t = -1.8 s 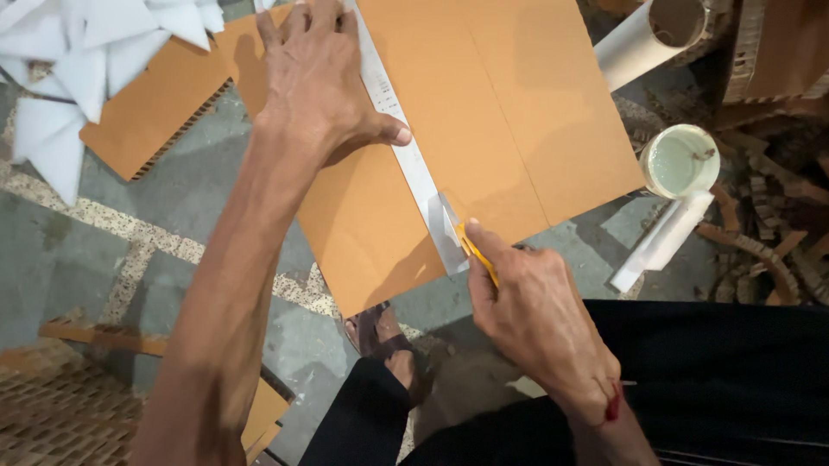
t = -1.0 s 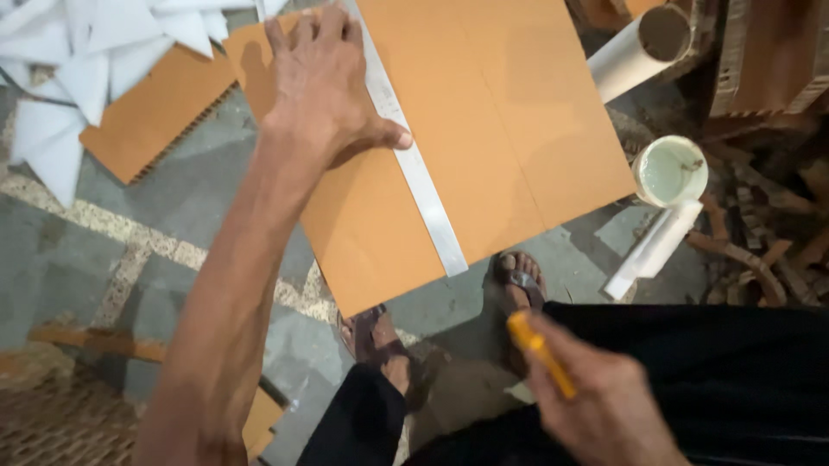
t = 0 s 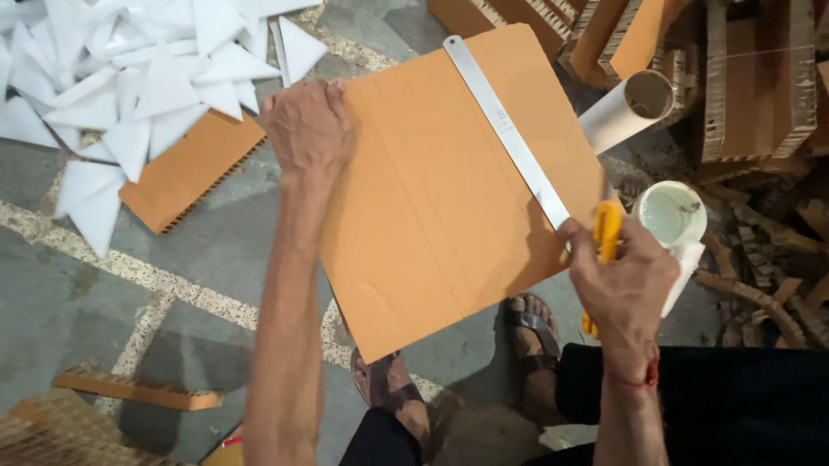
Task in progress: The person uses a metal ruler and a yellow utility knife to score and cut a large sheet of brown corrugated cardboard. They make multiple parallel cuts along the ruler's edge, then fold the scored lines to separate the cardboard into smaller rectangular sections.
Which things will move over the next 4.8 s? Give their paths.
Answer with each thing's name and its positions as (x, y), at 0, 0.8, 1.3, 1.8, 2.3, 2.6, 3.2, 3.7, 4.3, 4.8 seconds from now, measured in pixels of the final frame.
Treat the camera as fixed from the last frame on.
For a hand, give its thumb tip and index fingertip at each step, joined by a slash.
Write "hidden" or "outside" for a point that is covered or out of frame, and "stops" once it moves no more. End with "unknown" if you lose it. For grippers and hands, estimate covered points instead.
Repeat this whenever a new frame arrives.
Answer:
yellow utility knife: (604, 252) (405, 110) (406, 112) (398, 116) (421, 155) (448, 209) (495, 312) (493, 317) (514, 364) (406, 157)
large scored cardboard sheet: (456, 188) (437, 178) (430, 183) stops
left hand: (336, 78)/(330, 105) (337, 71)/(322, 88) (360, 87)/(342, 87) (425, 345)/(387, 219) (428, 341)/(395, 229) (430, 339)/(397, 227) (430, 337)/(397, 224) (431, 338)/(397, 224) (430, 340)/(397, 223) (434, 343)/(397, 230)
right hand: (569, 224)/(583, 221) (391, 91)/(383, 76) (389, 87)/(387, 91) (394, 105)/(388, 108) (408, 135)/(402, 130) (440, 200)/(427, 177) (493, 322)/(485, 279) (494, 340)/(493, 297) (509, 378)/(511, 333) (397, 155)/(396, 124)

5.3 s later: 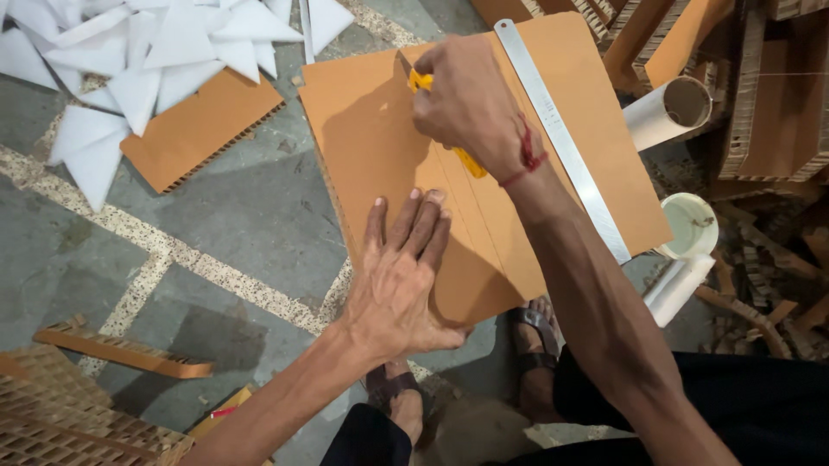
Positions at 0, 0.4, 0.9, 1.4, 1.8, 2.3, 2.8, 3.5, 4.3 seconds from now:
metal ruler: (561, 137) (561, 137) (561, 137) (561, 137) (561, 137) (559, 167) (582, 157) (595, 230) (477, 226)
yellow utility knife: (437, 110) (454, 189) (502, 308) (512, 359) (674, 356) (637, 311) (667, 298) (589, 391) (579, 369)
large scored cardboard sheet: (479, 176) (479, 176) (479, 176) (479, 176) (479, 176) (479, 180) (501, 203) (459, 209) (511, 208)
left hand: (459, 333)/(437, 215) (460, 335)/(435, 214) (465, 330)/(436, 213) (461, 329)/(437, 209) (467, 278)/(422, 156) (445, 157)/(370, 63) (415, 195)/(348, 154) (358, 140)/(300, 98) (413, 242)/(371, 224)
right hand: (431, 93)/(422, 76) (456, 189)/(455, 184) (503, 329)/(503, 286) (505, 372)/(509, 330) (626, 342)/(648, 324) (598, 290)/(604, 281) (640, 262)/(641, 230) (564, 359)/(555, 349) (559, 338)/(546, 338)

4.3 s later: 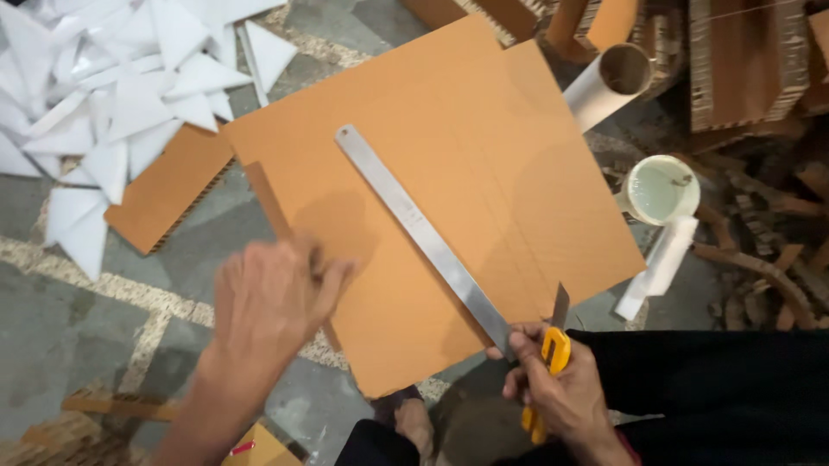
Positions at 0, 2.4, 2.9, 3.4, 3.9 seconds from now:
metal ruler: (425, 239) (424, 206) stops
yellow utility knife: (549, 365) (523, 362) stops
large scored cardboard sheet: (447, 217) (441, 201) stops
left hand: (350, 270)/(311, 260) (386, 150)/(353, 124) (385, 149)/(356, 120) stops
right hand: (524, 336)/(515, 337) (486, 335)/(489, 351) stops

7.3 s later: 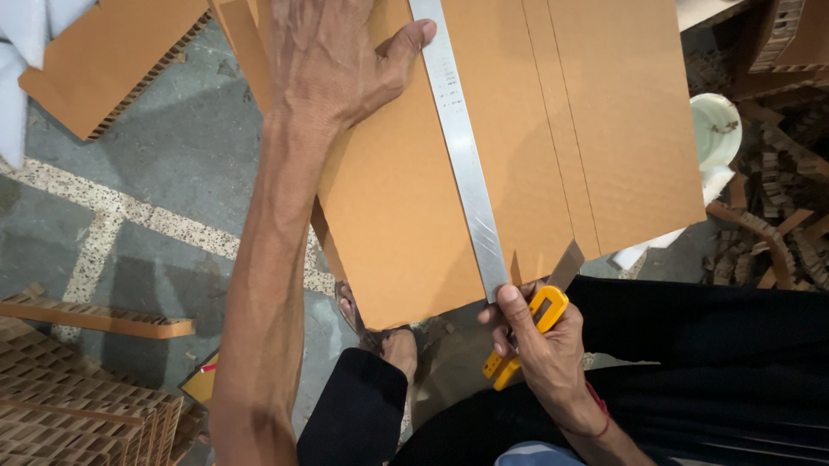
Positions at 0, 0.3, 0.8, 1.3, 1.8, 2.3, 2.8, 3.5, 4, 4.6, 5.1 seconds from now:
metal ruler: (457, 127) (452, 131) (451, 147) (452, 150) (451, 152) (449, 152) (443, 153) (439, 130) (445, 128) (457, 142) (458, 144)
yellow utility knife: (536, 321) (529, 320) (521, 319) (522, 319) (520, 319) (519, 318) (517, 318) (520, 316) (543, 330) (494, 21) (479, 44)
right hand: (511, 292)/(501, 305) (500, 290)/(496, 305) (491, 290)/(483, 303) (491, 293)/(482, 308) (489, 293)/(483, 309) (492, 292)/(483, 310) (482, 293)/(476, 313) (484, 291)/(475, 312) (504, 312)/(501, 314) (487, 14)/outside (465, 4)/outside

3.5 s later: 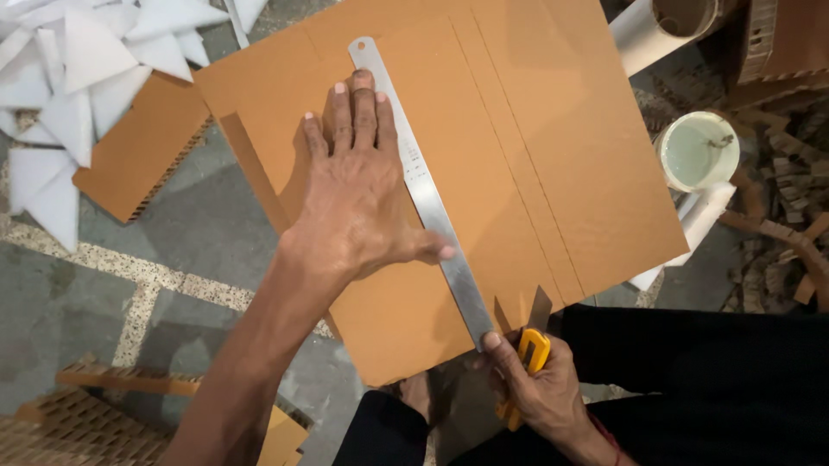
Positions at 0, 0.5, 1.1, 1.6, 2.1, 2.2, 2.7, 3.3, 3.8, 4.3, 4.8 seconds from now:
metal ruler: (422, 189) (424, 190) (439, 200) (441, 201) (438, 192) (440, 190) (441, 193) (449, 195) (443, 190) stops
yellow utility knife: (528, 360) (556, 372) (453, 92) (441, 116) (429, 95) (428, 89) (429, 85) (446, 142) (475, 207) (501, 269) (516, 308)
left hand: (447, 259)/(372, 96) (451, 252)/(372, 91) (457, 252)/(387, 87) (457, 254)/(390, 91) (458, 245)/(396, 84) (459, 246)/(392, 84) (460, 248)/(390, 78) (463, 249)/(390, 89) stops
right hand: (489, 337)/(484, 358) (512, 357)/(512, 357) (445, 88)/(454, 41) (419, 87)/(415, 54) (396, 59)/(391, 35) (395, 52)/(391, 42) (386, 52)/(402, 56) (425, 113)/(412, 87) (453, 191)/(441, 154) (486, 265)/(476, 219) (504, 313)/(497, 269)

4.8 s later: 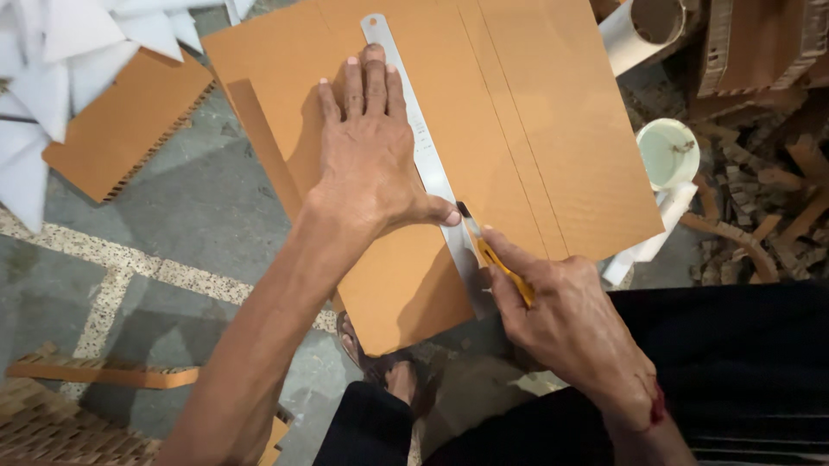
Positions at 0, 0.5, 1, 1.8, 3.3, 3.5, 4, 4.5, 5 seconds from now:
metal ruler: (429, 166) (426, 159) (431, 162) (426, 154) (466, 145) (502, 125) (529, 94) stops
yellow utility knife: (505, 272) (539, 357) (540, 307) (518, 301) (553, 262) (590, 253) (536, 206) (419, 85) (415, 70)
left hand: (450, 226)/(382, 69) (445, 220)/(379, 66) (446, 218)/(382, 60) (446, 221)/(383, 64) (443, 181)/(364, 61) (397, 117)/(331, 51) (471, 314)/(413, 179) (465, 355)/(423, 226) (466, 349)/(423, 223)
right hand: (494, 277)/(487, 237) (531, 370)/(518, 313) (532, 323)/(526, 263) (510, 311)/(500, 256) (530, 259)/(550, 251) (560, 235)/(583, 236) (527, 212)/(549, 146) (405, 75)/(405, 53) (402, 57)/(406, 49)

